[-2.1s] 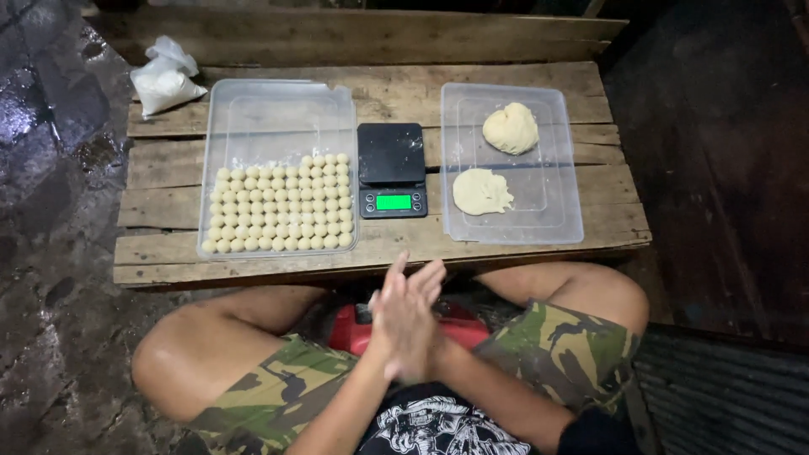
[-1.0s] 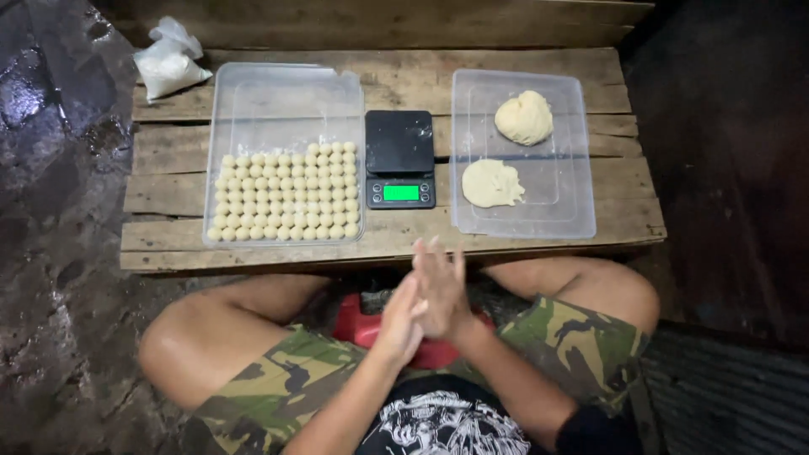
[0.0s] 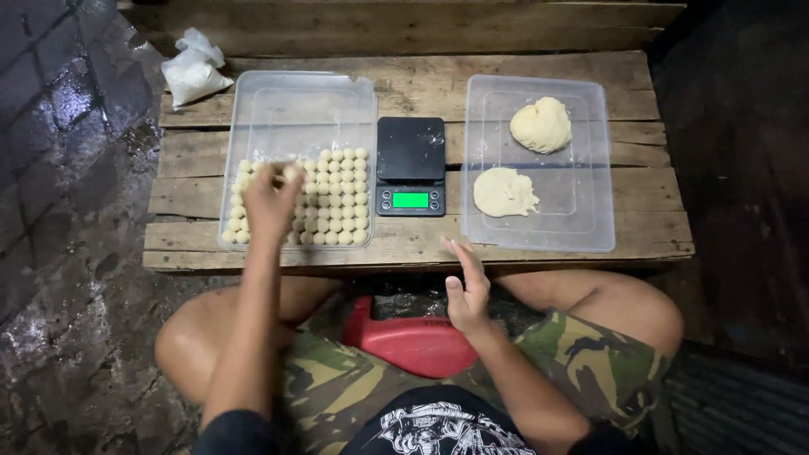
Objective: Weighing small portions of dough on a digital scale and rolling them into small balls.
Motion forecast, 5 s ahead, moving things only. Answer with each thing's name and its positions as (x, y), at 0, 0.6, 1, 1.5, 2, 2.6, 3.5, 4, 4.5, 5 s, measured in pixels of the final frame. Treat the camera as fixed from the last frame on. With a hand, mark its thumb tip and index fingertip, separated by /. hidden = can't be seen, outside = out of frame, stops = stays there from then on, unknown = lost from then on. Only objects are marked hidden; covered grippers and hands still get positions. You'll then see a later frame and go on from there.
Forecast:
small dough ball: (289, 172) (299, 164) (304, 159) (310, 153) stops
small irregular dough piece: hidden hidden hidden hidden hidden hidden (529, 218) (456, 239) (431, 194) (407, 151)
left hand: (308, 177)/(294, 172) (313, 145)/(311, 149) (322, 161)/(315, 133) (491, 259)/(483, 246) (495, 246)/(483, 240) (496, 251)/(484, 240) (493, 246)/(488, 235) (454, 238)/(453, 236) (411, 127)/(411, 110) (404, 178)/(413, 146)
right hand: (448, 276)/(453, 239) (444, 269)/(442, 236) (438, 266)/(441, 237) (502, 213)/(500, 193) (504, 214)/(504, 196) (505, 214)/(507, 201) (545, 230)/(558, 200) (485, 254)/(505, 210) (496, 227)/(520, 201) (494, 227)/(517, 202)

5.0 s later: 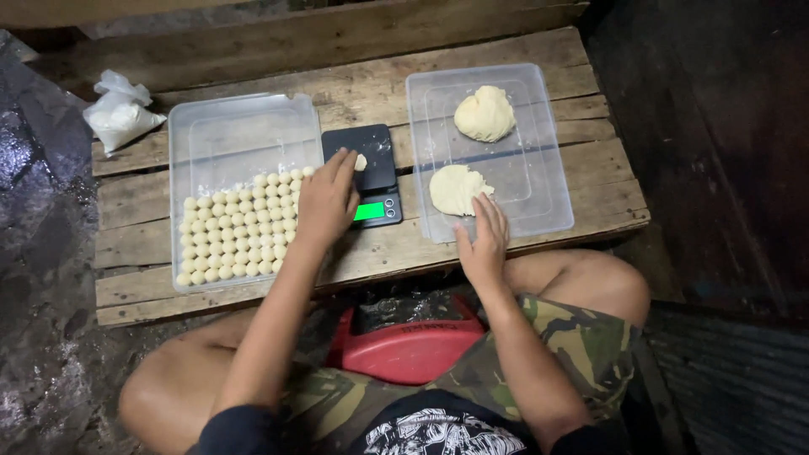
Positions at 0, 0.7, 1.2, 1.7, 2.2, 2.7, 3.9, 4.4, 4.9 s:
left hand: (354, 190)/(357, 157) (380, 266)/(382, 260) (385, 268)/(387, 262) (423, 248)/(422, 241) (454, 213)/(453, 205) (444, 234)/(454, 236) (324, 186)/(321, 155) (330, 273)/(329, 275) (337, 271)/(337, 274)
right hand: (454, 225)/(471, 198) (466, 238)/(480, 197) (463, 229)/(476, 202) (451, 216)/(456, 203) (461, 217)/(463, 216) (450, 230)/(447, 221) (461, 223)/(467, 203) (450, 226)/(450, 213) (447, 225)/(457, 210)

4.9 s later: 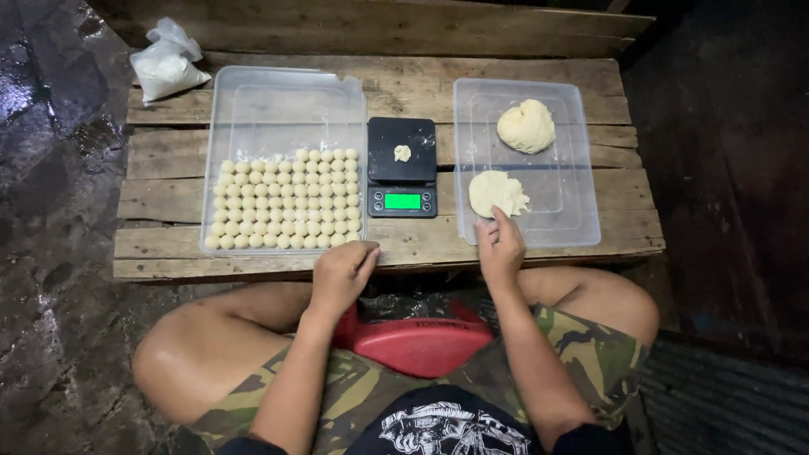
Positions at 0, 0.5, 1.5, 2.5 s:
left hand: (378, 252)/(377, 254) (443, 274)/(447, 265) (476, 225)/(480, 224) (391, 190)/(391, 180)
right hand: (479, 223)/(492, 210) (488, 216)/(494, 214) (498, 231)/(480, 222) (498, 213)/(527, 191)

